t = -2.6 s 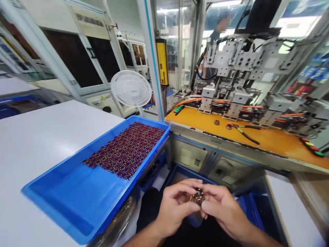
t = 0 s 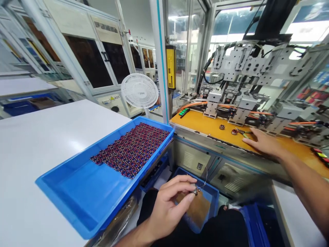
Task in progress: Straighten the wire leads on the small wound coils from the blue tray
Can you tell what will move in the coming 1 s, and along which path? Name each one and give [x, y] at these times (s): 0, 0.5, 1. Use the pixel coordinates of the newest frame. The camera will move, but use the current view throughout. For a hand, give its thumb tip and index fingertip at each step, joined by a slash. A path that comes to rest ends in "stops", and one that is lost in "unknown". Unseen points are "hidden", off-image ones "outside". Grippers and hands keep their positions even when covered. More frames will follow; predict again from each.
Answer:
small wound coil: [196, 190] [189, 185] [194, 190]
green and black cutting pliers: [249, 135] [236, 163] [211, 216]
left hand: [193, 195]/[198, 191] [188, 189]/[192, 184] [191, 195]/[195, 190]

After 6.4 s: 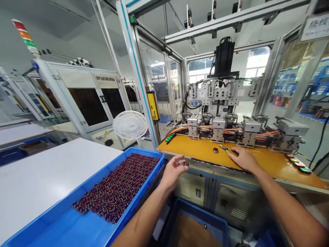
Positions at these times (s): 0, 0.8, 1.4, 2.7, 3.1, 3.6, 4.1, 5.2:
green and black cutting pliers: [230, 152] [219, 158] stops
small wound coil: [185, 163] [185, 226] [186, 232] [193, 245] outside outside outside outside
left hand: [190, 164]/[185, 156] [186, 242]/[175, 205] [184, 244]/[171, 206] outside/[191, 233] outside/[197, 246] outside/[191, 233] outside/[188, 233] outside/[190, 243]
right hand: [230, 152]/[230, 150] outside [195, 229]/outside [196, 227]/[206, 246] [182, 236]/[189, 241] [190, 238]/outside [191, 238]/outside outside

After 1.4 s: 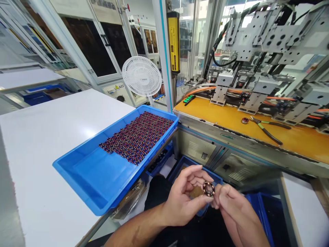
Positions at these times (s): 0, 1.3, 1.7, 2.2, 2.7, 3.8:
small wound coil: [209, 189] [215, 201] [221, 211] [215, 203] [213, 205] [217, 211]
left hand: [212, 201]/[202, 167] [216, 211]/[219, 194] [222, 223]/[224, 205] [218, 216]/[223, 196] [216, 221]/[220, 195] [219, 233]/[225, 205]
right hand: [224, 192]/[222, 205] [224, 190]/[231, 206] [213, 196]/[219, 201] [218, 197]/[225, 206] [222, 199]/[226, 214] [229, 213]/[226, 216]

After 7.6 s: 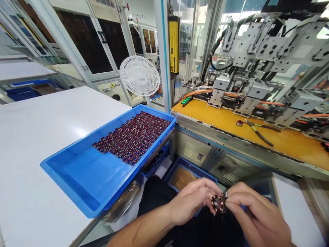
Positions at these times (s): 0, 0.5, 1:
small wound coil: [218, 204] [216, 196] [214, 191]
left hand: [207, 197]/[217, 195] [219, 209]/[206, 196] [216, 206]/[211, 188]
right hand: [231, 201]/[229, 210] [231, 193]/[230, 203] [217, 199]/[216, 207]

